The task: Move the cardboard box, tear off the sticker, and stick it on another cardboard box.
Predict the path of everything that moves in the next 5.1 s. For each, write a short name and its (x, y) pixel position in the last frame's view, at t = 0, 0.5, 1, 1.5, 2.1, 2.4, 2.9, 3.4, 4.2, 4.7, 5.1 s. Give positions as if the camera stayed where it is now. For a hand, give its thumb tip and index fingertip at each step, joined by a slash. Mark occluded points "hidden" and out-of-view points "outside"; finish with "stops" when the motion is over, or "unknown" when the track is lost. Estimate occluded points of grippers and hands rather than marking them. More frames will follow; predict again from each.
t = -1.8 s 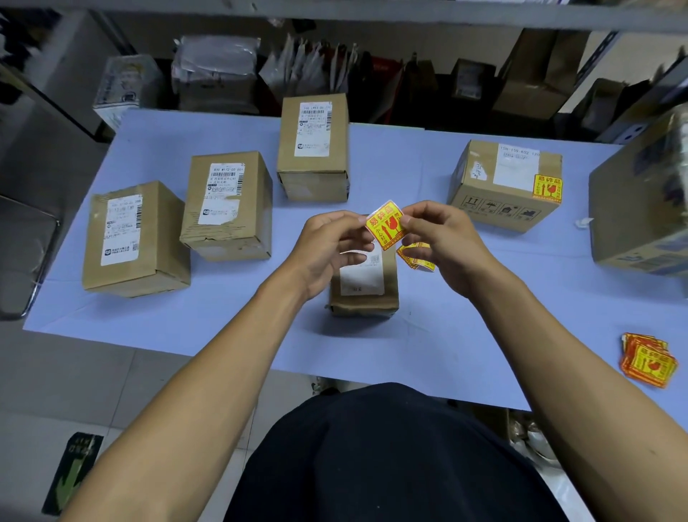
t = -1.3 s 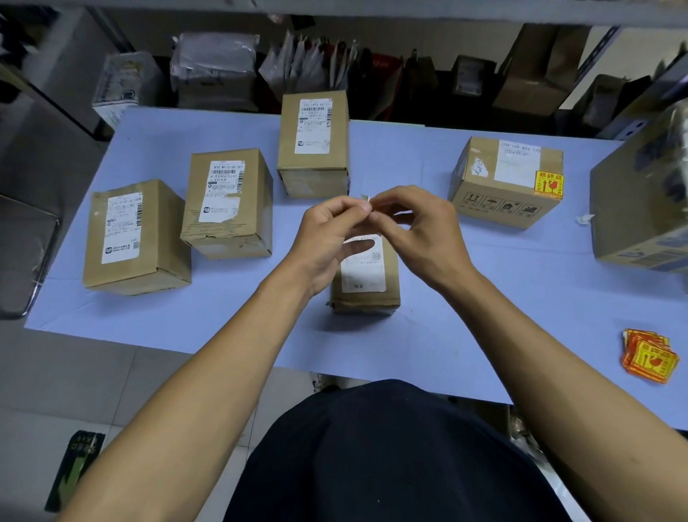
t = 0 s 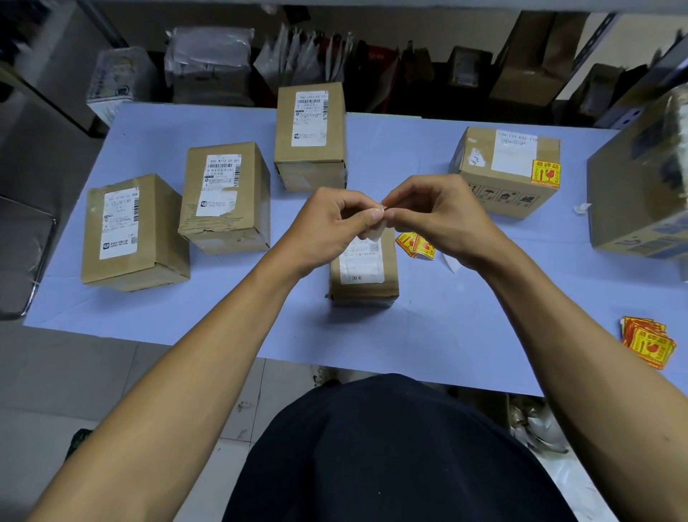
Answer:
yellow and red fragile sticker: (380, 219) (377, 220) (379, 213) (378, 216) (382, 218) (376, 222) (426, 193) (450, 205) (406, 251) (391, 251) (385, 278)
white sticker backing paper: hidden hidden hidden hidden hidden hidden (419, 251) (423, 253) (404, 290) stops
left hand: (376, 213)/(382, 220) (374, 210)/(377, 224) (371, 202)/(377, 215) (373, 202)/(379, 213) (366, 208)/(373, 217) (360, 211)/(365, 218) (403, 246)/(402, 259) (433, 271)/(428, 274) (398, 235)/(397, 240) (377, 248)/(377, 248) (369, 271)/(371, 276)
right hand: (387, 215)/(385, 209) (389, 211)/(390, 204) (386, 208)/(383, 203) (388, 204)/(379, 204) (403, 208)/(381, 211) (391, 215)/(381, 211) (445, 191)/(437, 183) (462, 207)/(457, 189) (416, 242)/(405, 214) (408, 254)/(407, 259) (400, 279)/(401, 288)

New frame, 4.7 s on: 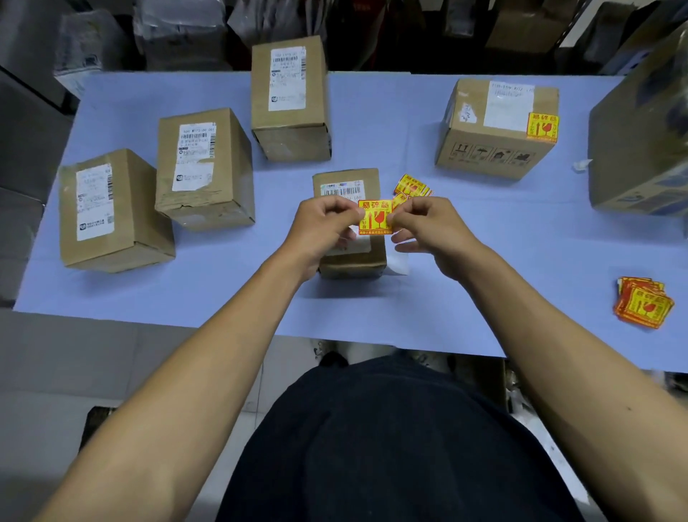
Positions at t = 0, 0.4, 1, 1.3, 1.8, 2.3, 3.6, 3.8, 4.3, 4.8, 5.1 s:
small narrow cardboard box: (350, 224) (350, 224) (350, 224) (350, 224) (350, 224) (350, 224) (348, 210) (346, 211) (353, 180) (371, 101) (379, 102)
yellow and red fragile sticker: (374, 217) (371, 248) (372, 252) (372, 252) (373, 250) (393, 107) stops
left hand: (360, 215)/(359, 215) (354, 241)/(356, 246) (352, 242)/(353, 248) (340, 235)/(331, 241) (351, 232)/(329, 237) (337, 227)/(327, 229) (339, 212)/(328, 202) (340, 212)/(336, 202) (344, 178)/(342, 169) (363, 94)/(361, 94) (370, 89)/(369, 88)
right hand: (393, 220)/(392, 225) (387, 248)/(388, 257) (387, 250)/(388, 256) (386, 249)/(389, 256) (363, 246)/(368, 235) (375, 230)/(371, 230) (367, 214)/(382, 210) (360, 210)/(361, 207) (370, 176)/(362, 179) (386, 87)/(378, 107) (394, 84)/(387, 105)

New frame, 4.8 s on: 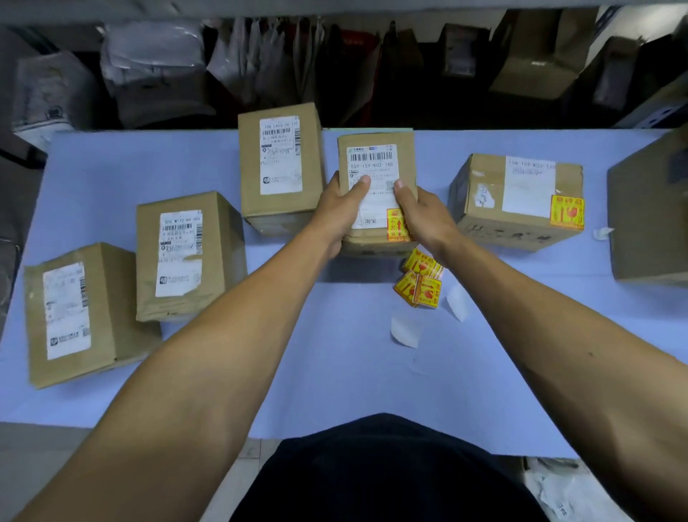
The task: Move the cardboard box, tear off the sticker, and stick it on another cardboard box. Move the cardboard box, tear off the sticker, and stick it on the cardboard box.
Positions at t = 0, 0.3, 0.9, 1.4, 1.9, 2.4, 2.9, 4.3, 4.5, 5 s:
small narrow cardboard box: (377, 190) (384, 180) (388, 163) stops
cardboard box with white shipping label: (282, 167) (282, 167) (282, 167) (282, 167) (282, 167) (287, 177) (287, 193) (329, 312) stops
yellow and red fragile sticker: (428, 292) (428, 292) (428, 292) (428, 292) hidden hidden hidden (423, 293) (426, 294) (393, 286)
left hand: (367, 181)/(364, 175) (373, 165)/(371, 159) (370, 140)/(360, 131) (246, 169)/(236, 135) (280, 188)/(263, 155) (258, 158)/(259, 157) (253, 177)/(246, 169) (339, 305)/(327, 265) (340, 306)/(328, 266) (335, 302)/(328, 277)
right hand: (395, 180)/(384, 191) (400, 164)/(392, 177) (404, 148)/(409, 156) (295, 163)/(301, 126) (289, 186)/(306, 155) (294, 159)/(318, 151) (297, 176)/(322, 159) (424, 311)/(428, 286) (427, 308)/(425, 294) (406, 284)/(400, 307)

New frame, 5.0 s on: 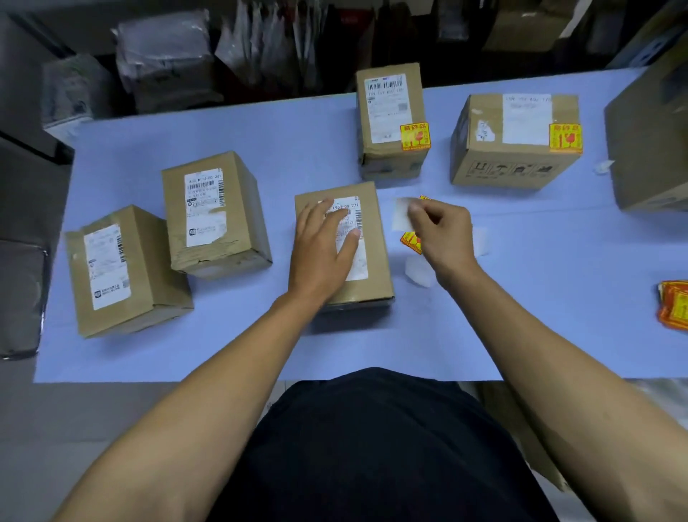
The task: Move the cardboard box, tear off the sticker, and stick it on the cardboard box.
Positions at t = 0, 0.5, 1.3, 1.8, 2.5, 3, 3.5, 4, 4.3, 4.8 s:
yellow and red fragile sticker: (404, 214) (330, 212) (340, 212) (326, 215) (342, 221) (363, 215) (357, 227) (363, 235) (363, 237) (361, 244)
white sticker backing paper: hidden hidden hidden hidden hidden (390, 223) (440, 274) (443, 272) stops
left hand: (352, 229)/(344, 211) (327, 220)/(324, 216) (333, 216)/(338, 216) (336, 211)/(342, 211) (345, 206)/(343, 212) (344, 206)/(351, 212) (335, 217)/(340, 224) (345, 225)/(349, 234) (354, 230)/(360, 229) (356, 246)/(354, 248)
right hand: (416, 209)/(412, 229) (372, 235)/(345, 210) (354, 200)/(356, 206) (350, 206)/(343, 214) (348, 204)/(345, 214) (413, 233)/(408, 241) (452, 289)/(453, 293) (406, 243)/(396, 232) (355, 251)/(362, 242) (371, 241)/(371, 242)

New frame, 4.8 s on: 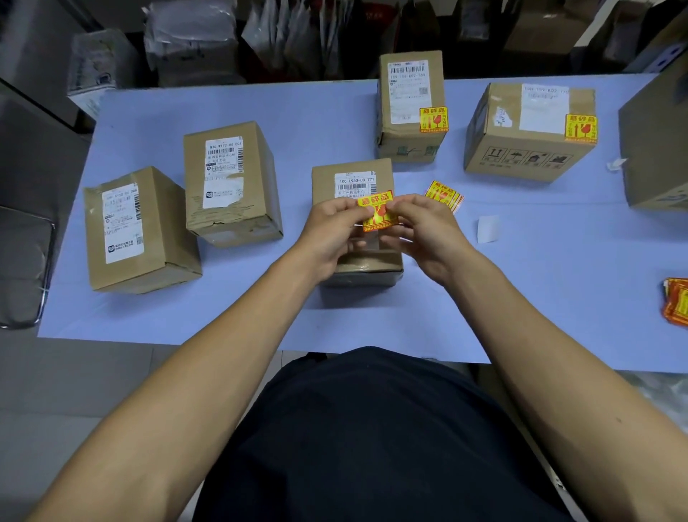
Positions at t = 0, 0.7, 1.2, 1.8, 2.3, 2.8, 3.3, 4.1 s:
cardboard box with white shipping label: (357, 223) (357, 223) (357, 223) (357, 223) (357, 223) (357, 223) (352, 215) (305, 99)
yellow and red fragile sticker: (376, 211) (385, 253) (387, 254) (387, 255) (385, 254) (330, 118) stops
left hand: (371, 212)/(369, 213) (369, 246)/(371, 255) (371, 246)/(369, 257) (375, 247)/(362, 256) (358, 246)/(346, 208) (346, 227)/(323, 191) (341, 214)/(332, 209) (290, 83)/(278, 103)
right hand: (386, 207)/(387, 208) (399, 246)/(396, 254) (404, 247)/(401, 255) (400, 251)/(401, 258) (375, 230)/(382, 236) (386, 227)/(408, 214) (379, 202)/(390, 204) (332, 82)/(330, 101)

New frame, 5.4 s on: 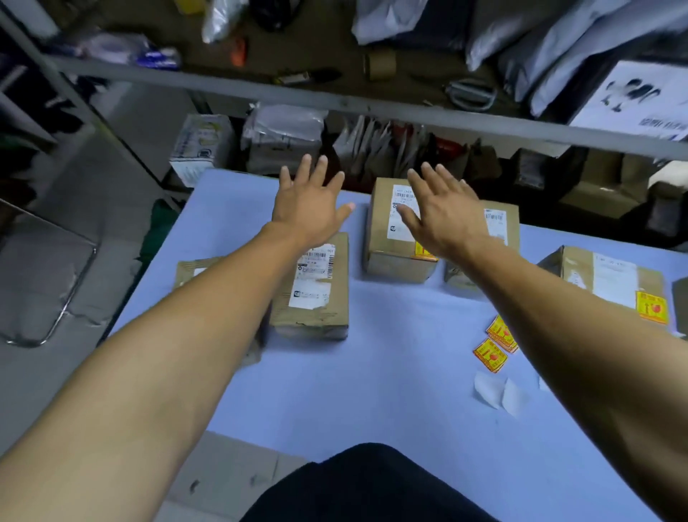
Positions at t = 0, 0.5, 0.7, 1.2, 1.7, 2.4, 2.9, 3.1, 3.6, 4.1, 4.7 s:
cardboard box with torn shipping label: (312, 283) (312, 283) (312, 283) (315, 298) (391, 338) (427, 338) stops
yellow and red fragile sticker: (490, 355) (490, 355) (490, 355) (490, 355) (490, 355) (490, 355) (484, 350) (482, 353) (482, 353) (494, 360) (467, 311)
left hand: (349, 201)/(337, 170) (310, 297)/(297, 265) (310, 311)/(296, 279) (295, 288)/(296, 287) (375, 329)/(371, 317) (420, 328)/(411, 295) (451, 345)/(446, 308) (450, 344)/(445, 307) (450, 344)/(446, 308) (453, 344)/(448, 308) (467, 318)/(467, 318)
right hand: (402, 204)/(413, 169) (320, 305)/(332, 273) (321, 323)/(337, 293) (324, 295)/(341, 286) (411, 341)/(408, 327) (482, 338)/(473, 334) (486, 348)/(505, 358) (491, 355)/(503, 359) (478, 355)/(502, 357) (497, 360)/(508, 364) (479, 319)/(484, 324)

